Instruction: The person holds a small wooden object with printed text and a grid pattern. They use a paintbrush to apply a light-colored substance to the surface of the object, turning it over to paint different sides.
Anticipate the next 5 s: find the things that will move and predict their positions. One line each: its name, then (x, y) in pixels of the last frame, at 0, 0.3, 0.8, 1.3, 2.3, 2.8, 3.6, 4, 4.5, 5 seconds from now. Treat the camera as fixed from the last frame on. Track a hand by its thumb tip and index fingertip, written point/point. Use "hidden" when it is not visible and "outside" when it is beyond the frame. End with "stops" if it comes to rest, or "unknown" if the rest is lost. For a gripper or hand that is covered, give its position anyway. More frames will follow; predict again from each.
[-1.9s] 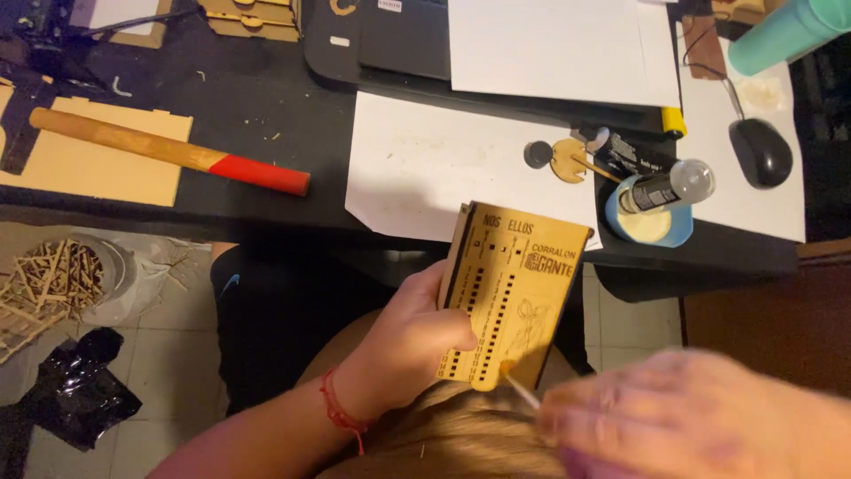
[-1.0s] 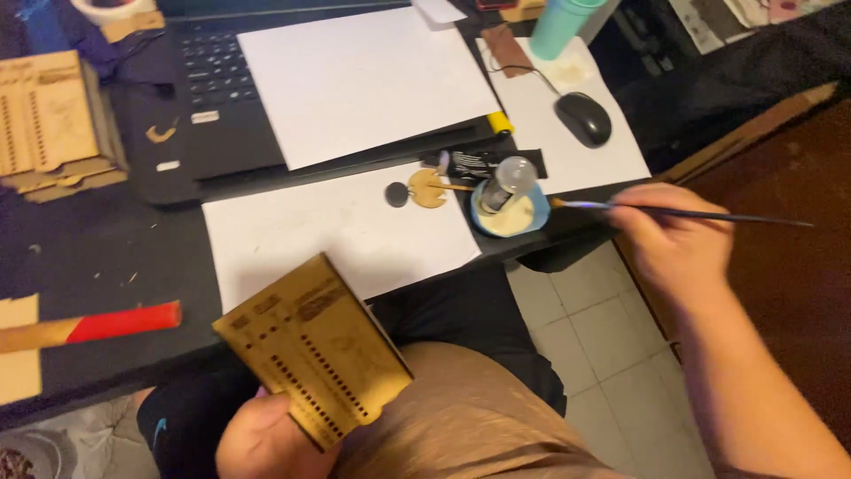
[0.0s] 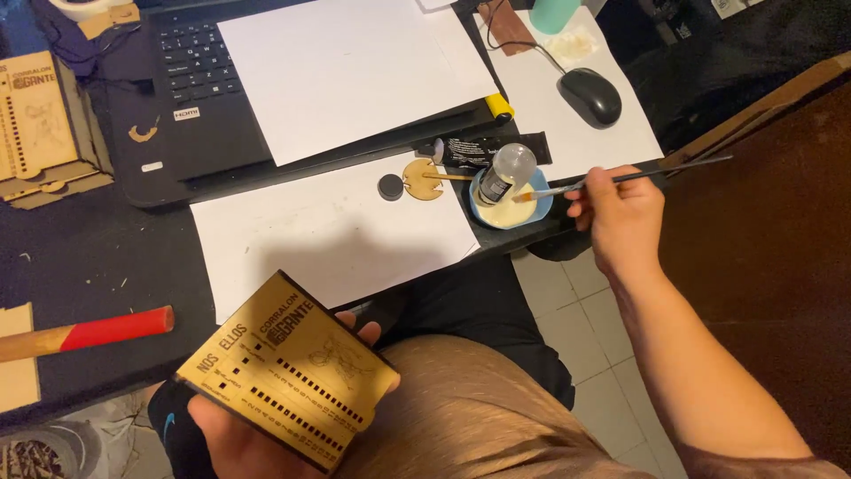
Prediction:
engraved wooden scorekeeper box: (289, 369) (318, 350) (345, 346) (303, 372) (281, 351) (286, 349) (296, 344) (298, 351) (312, 343) (297, 362)
long black-handled paintbrush: (622, 177) (590, 192) (514, 258) (411, 295) (436, 377) (424, 368) (382, 445) (390, 473) outside (339, 429)
left hand: (196, 401)/(289, 299) (242, 335)/(331, 285) (250, 333)/(374, 285) (200, 373)/(334, 297) (188, 359)/(306, 293) (190, 360)/(302, 284) (204, 354)/(314, 289) (191, 366)/(326, 282) (212, 352)/(326, 287) (205, 362)/(322, 309)
right hand: (591, 170)/(589, 186) (615, 172)/(591, 195) (507, 245)/(512, 257) (373, 291)/(388, 306) (396, 383)/(410, 374) (396, 366)/(414, 364) (335, 449)/(344, 435) outside/(366, 473) outside (297, 451)/(315, 439)

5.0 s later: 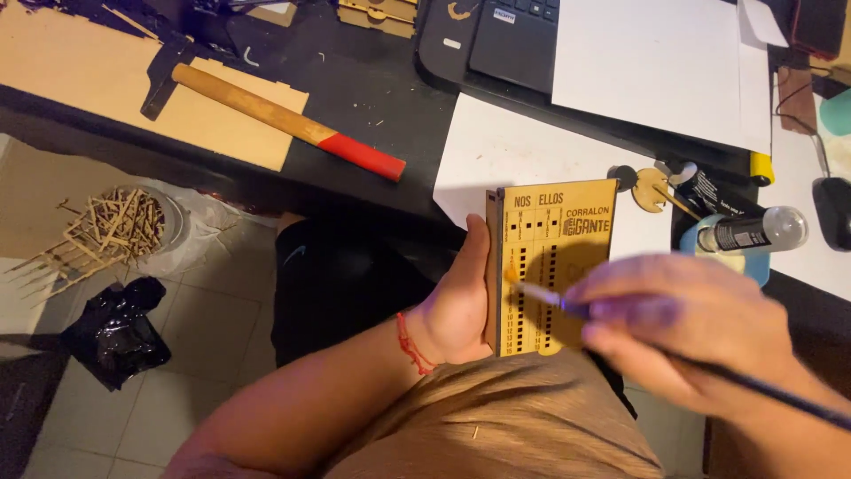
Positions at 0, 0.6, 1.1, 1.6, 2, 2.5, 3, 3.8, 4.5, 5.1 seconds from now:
long black-handled paintbrush: (652, 341) (658, 366) (637, 406) (656, 414) (655, 393) (668, 302) (659, 363) (663, 411) (662, 382) (692, 396)
left hand: (474, 219)/(595, 238) (478, 219)/(580, 234) (469, 212)/(583, 217) (468, 211)/(575, 213) (470, 217)/(586, 229) (476, 216)/(599, 233) stops
right hand: (586, 335)/(601, 335) (578, 355)/(593, 346) (558, 396)/(574, 387) (598, 405)/(598, 403) (582, 379)/(595, 373) (590, 296)/(613, 297) (594, 365)/(629, 366) (592, 404)/(620, 381) (601, 386)/(617, 362) (633, 405)/(629, 384)

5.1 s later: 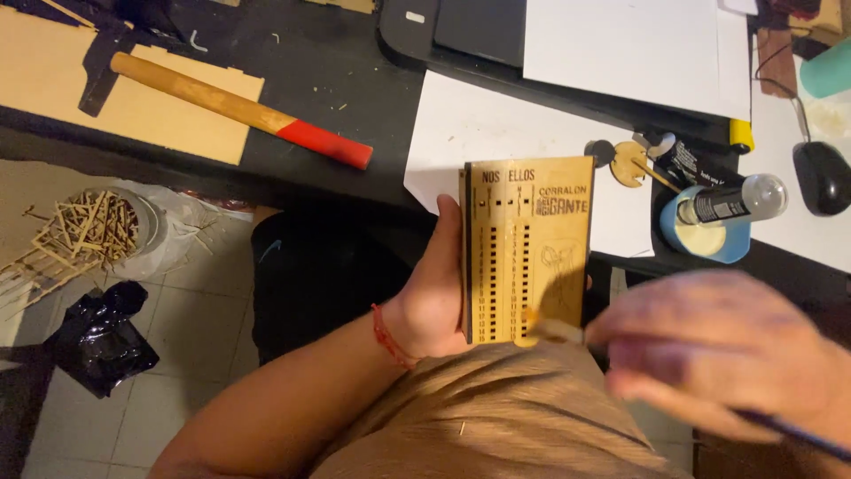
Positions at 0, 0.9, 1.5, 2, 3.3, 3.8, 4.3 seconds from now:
engraved wooden scorekeeper box: (527, 250) (531, 270) (546, 288) (546, 285) (552, 286) (548, 279) (553, 272)
long black-handled paintbrush: (672, 386) (666, 334) (724, 310) (603, 406) (672, 306) (658, 350) (659, 324)
left hand: (449, 202)/(573, 221) (452, 213)/(587, 239) (469, 224)/(605, 261) (472, 221)/(602, 251) (479, 219)/(613, 242) (473, 213)/(606, 242) (475, 208)/(608, 244)
right hand: (612, 397)/(608, 376) (614, 357)/(647, 348) (629, 310)/(657, 300) (582, 422)/(589, 386) (594, 312)/(622, 297) (590, 377)/(627, 362) (593, 353)/(625, 338)

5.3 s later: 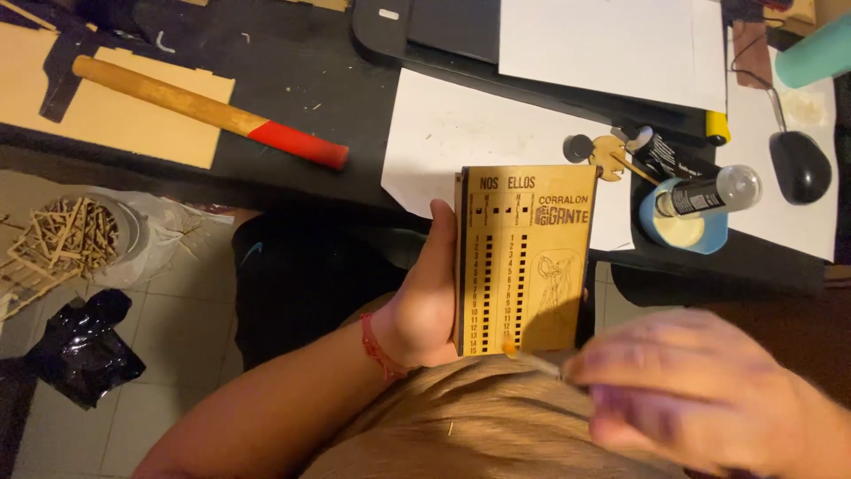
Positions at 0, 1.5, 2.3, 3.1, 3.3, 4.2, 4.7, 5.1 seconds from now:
engraved wooden scorekeeper box: (524, 259) (529, 307) (533, 308) (532, 306) (531, 303) (531, 310) (523, 292) (530, 271)
long black-handled paintbrush: (632, 406) (688, 397) (802, 367) (797, 318) (765, 282) (741, 295) (811, 340) (664, 300)
left hand: (439, 204)/(567, 218) (448, 230)/(581, 266) (451, 232)/(594, 275) (457, 229)/(595, 275) (453, 232)/(591, 276) (458, 238)/(593, 266) (442, 222)/(564, 252) (461, 215)/(470, 225)
right hand: (591, 429)/(623, 403) (653, 378)/(646, 336) (731, 349)/(714, 329) (702, 326)/(688, 303) (671, 293)/(690, 295) (642, 285)/(649, 280) outside/(816, 330) (703, 282)/(662, 294)

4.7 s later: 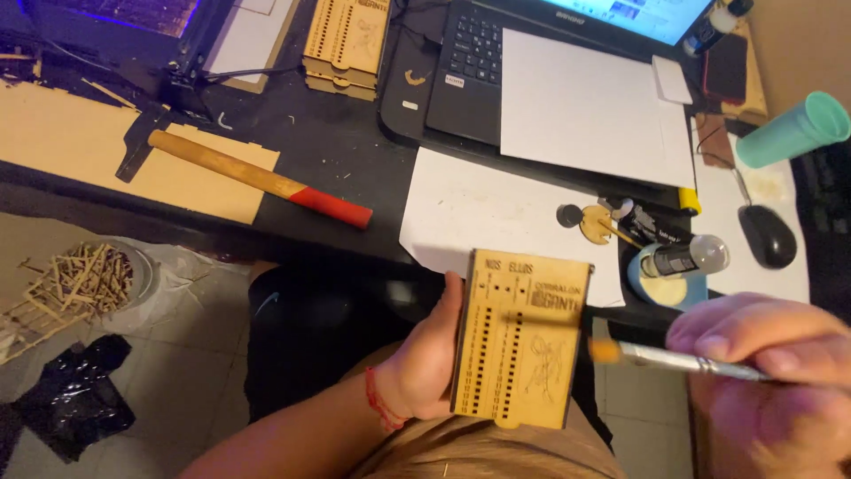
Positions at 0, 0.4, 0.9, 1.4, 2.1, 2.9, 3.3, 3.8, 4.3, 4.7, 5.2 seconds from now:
engraved wooden scorekeeper box: (521, 338) (526, 320) (536, 318) (532, 322) (535, 323) (566, 307) (552, 322) (528, 313) (513, 312) (525, 316) (548, 319)
long black-handled paintbrush: (751, 374) (643, 347) (623, 344) (641, 408) (646, 401) (641, 332) (706, 377) (825, 346) (811, 331) (795, 337) (765, 365)
left hand: (450, 275)/(556, 303) (465, 269)/(473, 278) (475, 284)/(556, 300) (476, 297)/(564, 291) (469, 291)/(546, 304) (574, 423)/(507, 253) (566, 417)/(508, 265) (516, 396)/(517, 272) (509, 389)/(508, 269) (527, 386)/(513, 275) (517, 398)/(541, 267)
right hand: (806, 399)/(756, 366) (675, 331)/(641, 340) (659, 351)/(637, 342) (599, 405)/(588, 378) (616, 416)/(599, 395) (670, 320)/(648, 326) (731, 372)/(694, 378) (774, 313)/(766, 312) (768, 304)/(754, 309) (838, 335)/(796, 335) (728, 340)/(716, 322)

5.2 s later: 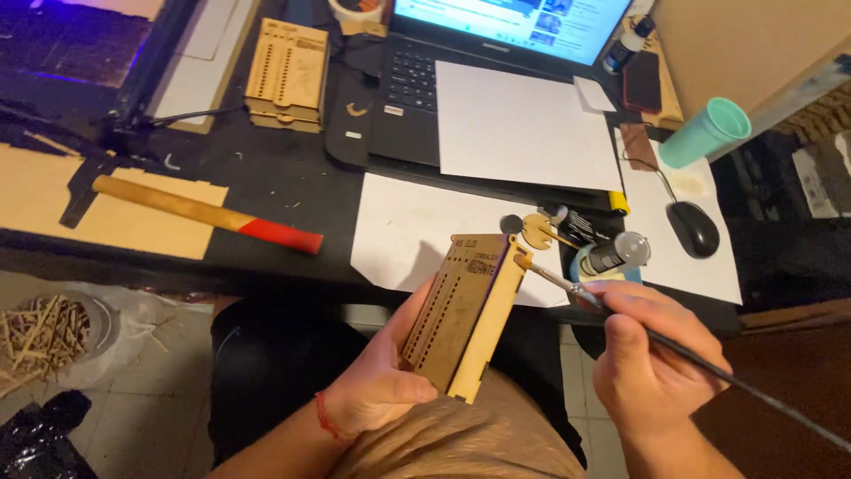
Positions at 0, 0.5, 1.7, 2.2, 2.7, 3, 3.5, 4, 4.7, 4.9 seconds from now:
engraved wooden scorekeeper box: (468, 315) (448, 310) (452, 311) (448, 310) (449, 309) (450, 309) (452, 310) (469, 339) (455, 331) (458, 328)
long black-handled paintbrush: (652, 335) (584, 424) (600, 398) (577, 447) (549, 460) (552, 459) (540, 450) (651, 374) (701, 311) (705, 306)
left hand: (436, 389)/(466, 270) (414, 386)/(451, 264) (416, 390)/(449, 265) (412, 388)/(451, 266) (412, 387)/(448, 267) (413, 386)/(450, 268) (410, 387)/(450, 265) (411, 419)/(455, 290) (456, 399)/(453, 287) (457, 395)/(454, 287)
right hand: (620, 317)/(613, 303) (545, 414)/(540, 401) (568, 390)/(554, 386) (567, 456)/(555, 438) outside/(540, 452) outside/(544, 456) (526, 471)/(518, 440) (653, 369)/(635, 359) (661, 290)/(658, 288) (668, 290)/(661, 291)

